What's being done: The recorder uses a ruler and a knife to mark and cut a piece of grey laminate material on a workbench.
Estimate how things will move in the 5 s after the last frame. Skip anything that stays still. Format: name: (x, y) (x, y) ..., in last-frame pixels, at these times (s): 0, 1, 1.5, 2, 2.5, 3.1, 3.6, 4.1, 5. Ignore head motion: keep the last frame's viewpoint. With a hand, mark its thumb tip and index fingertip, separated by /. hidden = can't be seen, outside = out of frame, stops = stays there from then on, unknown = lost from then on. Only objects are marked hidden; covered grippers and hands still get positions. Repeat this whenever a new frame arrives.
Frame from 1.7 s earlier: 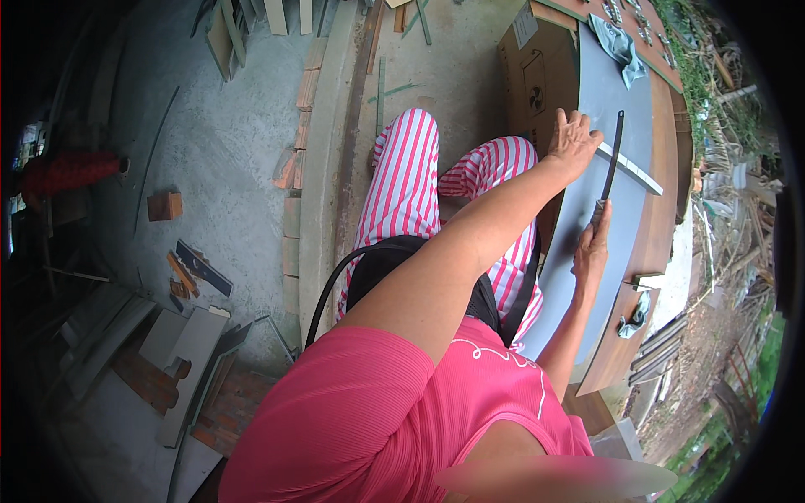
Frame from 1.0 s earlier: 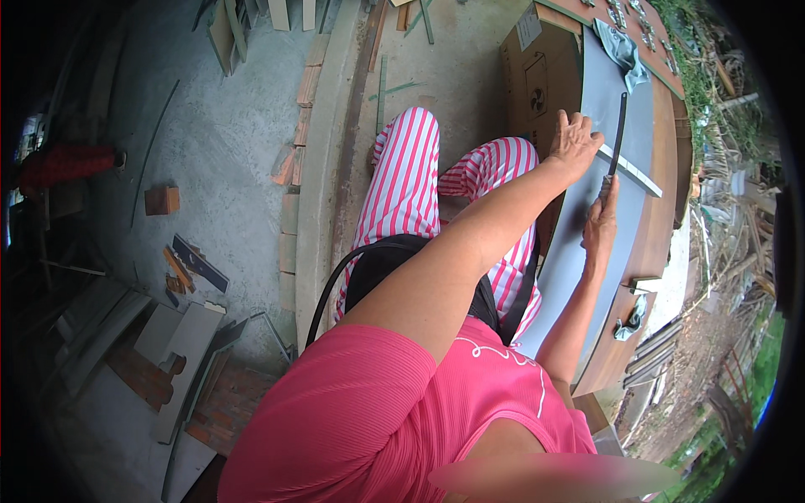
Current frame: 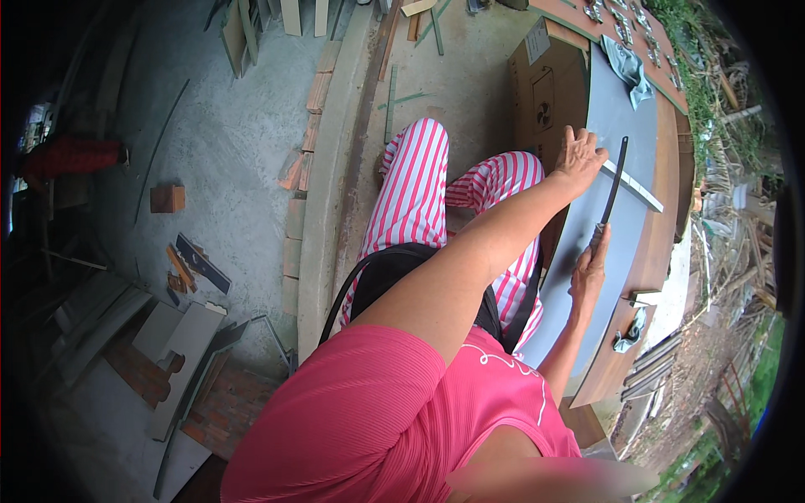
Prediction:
black saw-blade knife with wrapped handle: (611, 199) (612, 199) (616, 176) (616, 180) (607, 209) (619, 169) (613, 194) (611, 194) (604, 214)
right hand: (591, 249)/(610, 226) (591, 252)/(610, 229) (599, 224)/(617, 201) (598, 228)/(617, 205) (589, 260)/(609, 237) (598, 220)/(614, 197) (594, 243)/(613, 221) (591, 245)/(611, 222) (584, 265)/(605, 243)

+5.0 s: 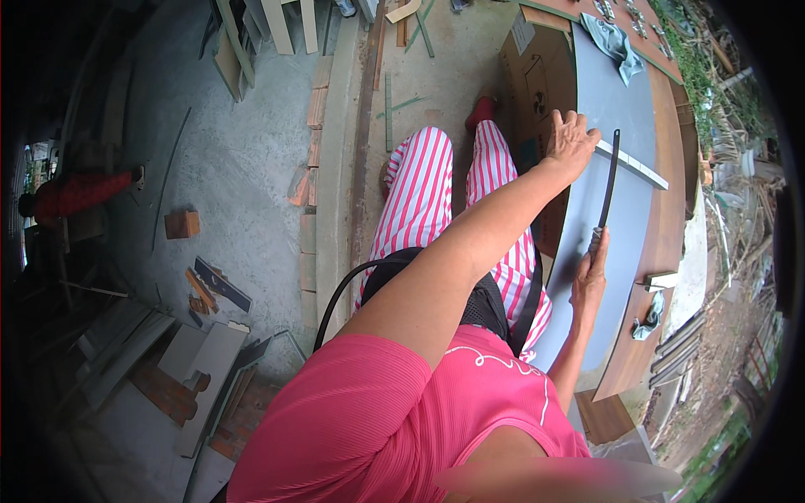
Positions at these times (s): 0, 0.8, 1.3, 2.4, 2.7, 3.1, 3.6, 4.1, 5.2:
black saw-blade knife with wrapped handle: (608, 199) (610, 185) (617, 150) (611, 195) (614, 162) (612, 167) (615, 154) (611, 190) (616, 145)
right hand: (593, 254)/(611, 228) (594, 240)/(611, 213) (603, 203)/(620, 176) (595, 249)/(614, 224) (601, 216)/(618, 190) (599, 221)/(616, 195) (602, 206)/(619, 181) (595, 247)/(612, 220) (600, 199)/(618, 173)

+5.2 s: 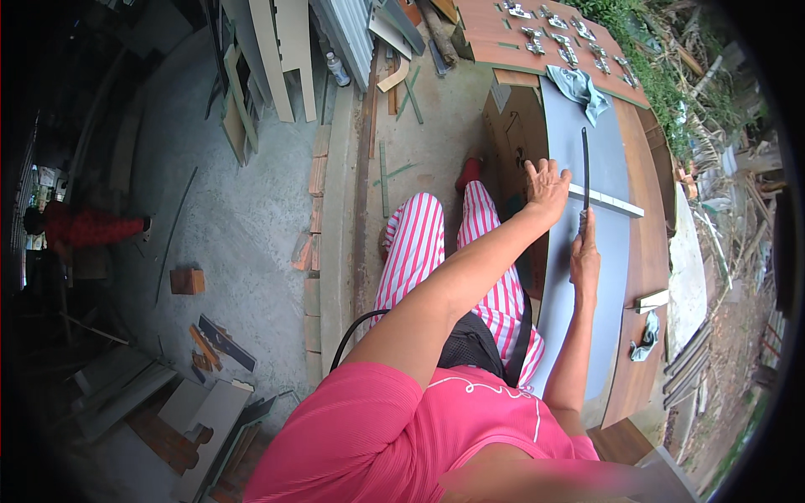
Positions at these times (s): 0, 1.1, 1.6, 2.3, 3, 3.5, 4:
black saw-blade knife with wrapped handle: (587, 186) (585, 183) (589, 182) (585, 205) (588, 173) (582, 248) (588, 176)
left hand: (564, 186)/(565, 176) (614, 500)/(649, 487) (559, 238)/(561, 216) (571, 192)/(568, 183) (571, 190)/(569, 182) unknown
right hand: (579, 238)/(592, 211) (576, 242)/(589, 211) (578, 238)/(591, 208) (573, 265)/(588, 237) (581, 223)/(593, 196) (569, 301)/(584, 273) (579, 230)/(591, 204)

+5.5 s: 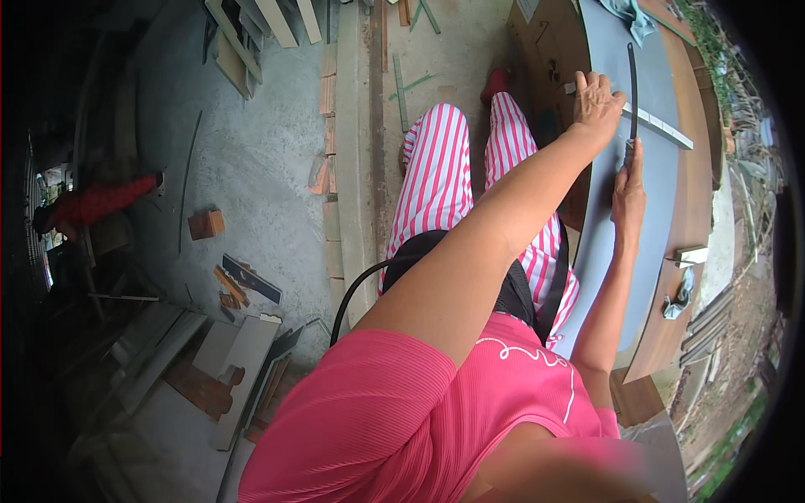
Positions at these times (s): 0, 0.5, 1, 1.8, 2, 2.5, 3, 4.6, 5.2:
black saw-blade knife with wrapped handle: (635, 112) (631, 169) (632, 95) (633, 91) (635, 109) (635, 125) (630, 150) (632, 111) (633, 95)
right hand: (623, 176)/(638, 149) (614, 229)/(633, 202) (626, 149)/(640, 123) (627, 151)/(639, 123) (627, 167)/(641, 139) (625, 183)/(640, 155) (618, 210)/(636, 181) (621, 172)/(636, 142) (622, 158)/(637, 129)

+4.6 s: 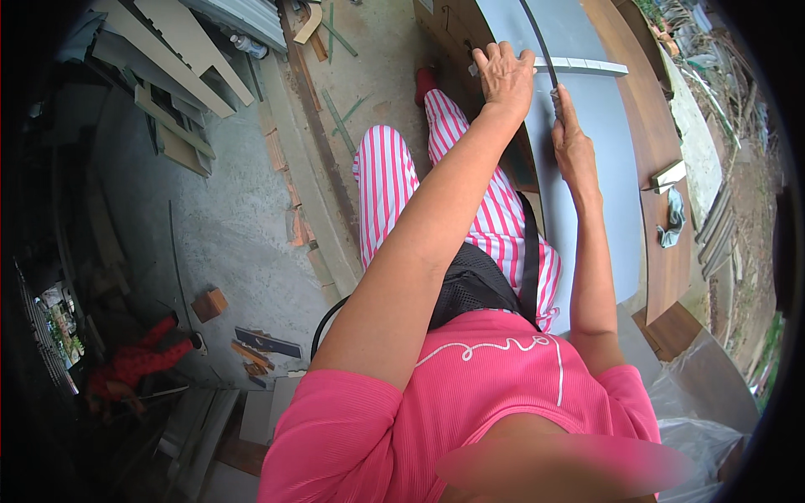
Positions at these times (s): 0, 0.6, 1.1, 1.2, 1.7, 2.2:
black saw-blade knife with wrapped handle: (548, 60) (544, 44) (565, 118) (562, 111) (544, 53) (551, 70)
right hand: (561, 125)/(565, 89) (557, 111)/(562, 76) (572, 184)/(579, 146) (572, 178)/(578, 141) (559, 115)/(563, 80) (564, 133)/(568, 96)

